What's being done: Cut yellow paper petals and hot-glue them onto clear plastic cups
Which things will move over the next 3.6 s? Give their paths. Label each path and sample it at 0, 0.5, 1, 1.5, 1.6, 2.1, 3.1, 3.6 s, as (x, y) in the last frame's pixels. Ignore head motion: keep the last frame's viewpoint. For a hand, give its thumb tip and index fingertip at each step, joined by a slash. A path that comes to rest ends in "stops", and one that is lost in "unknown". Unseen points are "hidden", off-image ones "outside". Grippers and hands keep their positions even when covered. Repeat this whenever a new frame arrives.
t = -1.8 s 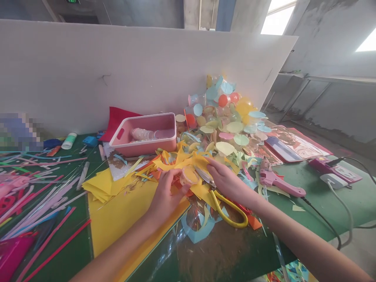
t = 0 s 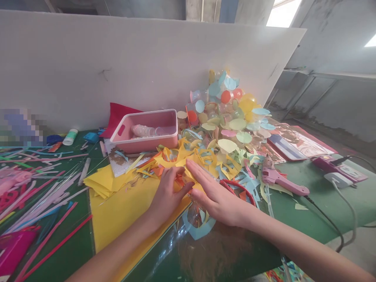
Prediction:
yellow paper piece: (190, 174) (194, 173) (194, 173) (191, 174) (192, 171) (180, 161) (174, 159) (170, 163)
small clear plastic cup: (183, 181) (184, 180) (184, 180) (183, 180) (182, 178) (175, 171) hidden hidden
scissors with yellow and red handles: (231, 191) (231, 191) (231, 191) (231, 191) (231, 191) (231, 191) (219, 173) hidden
left hand: (189, 181)/(185, 175) (190, 181)/(184, 176) (190, 182)/(186, 175) (191, 180)/(185, 173) (190, 179)/(184, 170) (183, 170)/(178, 162) (174, 169)/(173, 165) (168, 161)/(174, 158)
right hand: (189, 191)/(186, 163) (191, 192)/(188, 160) (191, 191)/(191, 156) (190, 194)/(186, 161) (201, 179)/(192, 159) (219, 177)/(232, 187) (211, 185)/(219, 183) unknown

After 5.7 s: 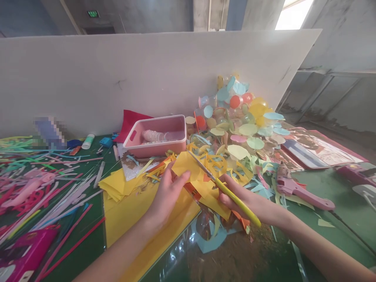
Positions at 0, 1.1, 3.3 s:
right hand: (215, 200)/(218, 193) (211, 190)/(218, 196) (219, 199)/(227, 194)

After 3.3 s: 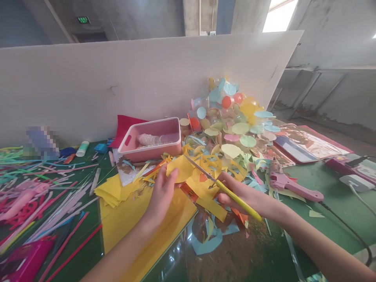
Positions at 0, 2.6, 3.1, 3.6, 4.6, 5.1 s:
right hand: (213, 198)/(222, 193) (216, 195)/(223, 187) (212, 195)/(224, 192) (214, 200)/(221, 191) (214, 189)/(226, 189) (212, 200)/(222, 192)

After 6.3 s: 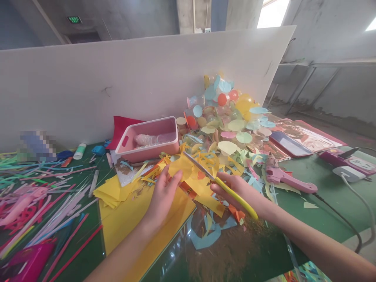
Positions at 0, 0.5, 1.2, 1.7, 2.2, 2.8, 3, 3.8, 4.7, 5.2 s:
yellow paper piece: (180, 170) (181, 171) (181, 172) (181, 173) (182, 173) (182, 173) (182, 173) (183, 171) (184, 172) (186, 175)
left hand: (179, 172)/(177, 164) (180, 172)/(178, 166) (181, 171)/(182, 167) (180, 170)/(177, 164) (181, 172)/(178, 164) (182, 171)/(183, 168) (181, 172)/(182, 168) (182, 171)/(181, 163) stops
right hand: (207, 188)/(223, 192) (210, 196)/(220, 187) (209, 200)/(221, 187) (211, 196)/(223, 187) (210, 193)/(221, 189) (208, 196)/(221, 192) (207, 194)/(224, 193) unknown

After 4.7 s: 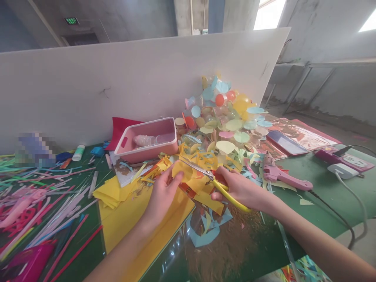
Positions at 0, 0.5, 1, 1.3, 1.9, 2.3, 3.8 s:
yellow paper piece: (183, 172) (184, 175) (182, 175) (178, 174) (179, 174) (180, 169) (205, 203)
scissors with yellow and red handles: (217, 183) (218, 180) (219, 181) (217, 184) (216, 181) (213, 180) (211, 178)
left hand: (183, 170)/(183, 164) (184, 173)/(182, 164) (176, 168)/(182, 166) (169, 166)/(175, 162) (169, 167)/(172, 165) (172, 166)/(172, 166) (202, 205)/(196, 196)
right hand: (209, 196)/(221, 185) (209, 186)/(226, 182) (211, 192)/(222, 183) (210, 196)/(217, 185) (208, 188)/(225, 185) (215, 183)/(221, 182) (208, 210)/(199, 196)

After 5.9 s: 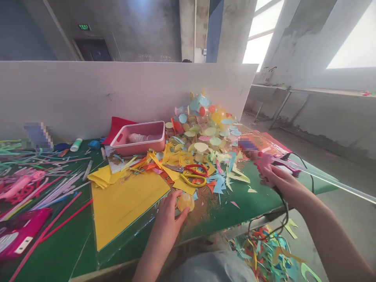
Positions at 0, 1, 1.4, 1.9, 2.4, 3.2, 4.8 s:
pink hot glue gun: (273, 165) (213, 196) (212, 196) (216, 199) (216, 198) (218, 201) (215, 202)
right hand: (263, 169)/(259, 176) (209, 205)/(218, 218) (208, 205)/(213, 216) (212, 207)/(225, 219) (212, 206)/(219, 221) (212, 209)/(225, 223) (213, 209)/(217, 220)

